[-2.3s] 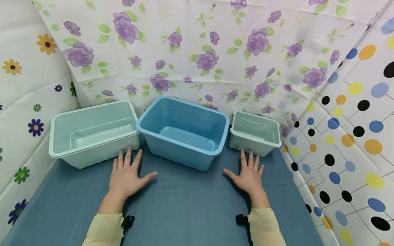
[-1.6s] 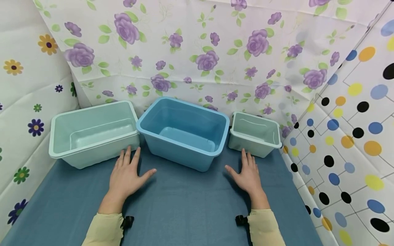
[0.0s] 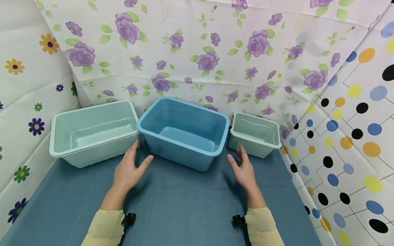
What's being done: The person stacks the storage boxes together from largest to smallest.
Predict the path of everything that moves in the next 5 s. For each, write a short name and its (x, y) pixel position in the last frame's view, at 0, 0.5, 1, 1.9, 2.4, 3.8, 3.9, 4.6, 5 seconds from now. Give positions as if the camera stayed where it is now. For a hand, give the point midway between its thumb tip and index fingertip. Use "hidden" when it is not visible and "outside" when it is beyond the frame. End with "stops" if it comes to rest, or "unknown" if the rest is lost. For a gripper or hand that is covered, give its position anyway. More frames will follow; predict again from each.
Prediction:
left hand: (143, 147) (142, 145) (141, 139) (139, 130) (140, 125) (146, 112) (146, 111) (149, 109) (149, 108)
right hand: (232, 150) (230, 147) (228, 145) (227, 140) (225, 137) (223, 131) (222, 131) (220, 127) (220, 127)

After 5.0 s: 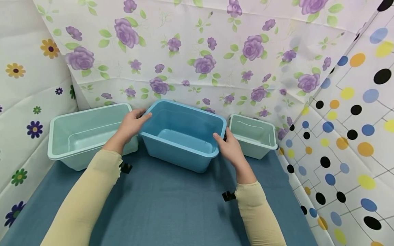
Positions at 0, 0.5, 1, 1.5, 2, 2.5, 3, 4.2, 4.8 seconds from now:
left hand: (148, 111) (149, 111) (149, 110) (149, 110) (149, 110) (149, 111) (148, 113) (146, 118) (144, 120)

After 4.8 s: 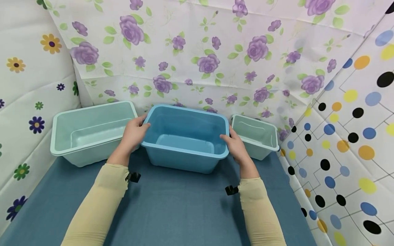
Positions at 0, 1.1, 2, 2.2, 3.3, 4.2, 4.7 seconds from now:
large blue plastic storage box: (185, 139) (185, 142) (186, 145) (186, 146) (187, 150) (188, 154) (188, 155)
left hand: (147, 118) (145, 123) (144, 129) (144, 130) (143, 135) (143, 138) (144, 140)
right hand: (221, 127) (221, 129) (223, 132) (223, 133) (224, 137) (225, 139) (226, 140)

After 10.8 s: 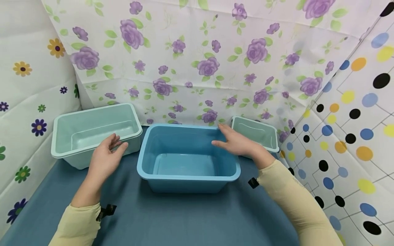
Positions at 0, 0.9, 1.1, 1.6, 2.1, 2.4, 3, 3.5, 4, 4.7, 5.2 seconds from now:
left hand: (121, 136) (115, 137) (115, 137) (111, 136) (105, 135) (101, 134) (91, 134) (82, 132) (76, 130) (66, 130) (60, 130)

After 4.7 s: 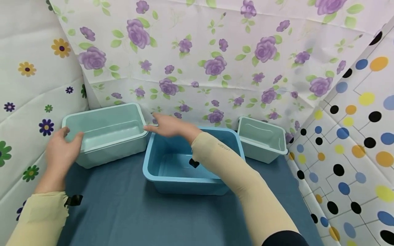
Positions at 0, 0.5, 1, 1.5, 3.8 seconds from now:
right hand: (147, 120) (140, 118) (133, 120) (132, 120) (140, 128)

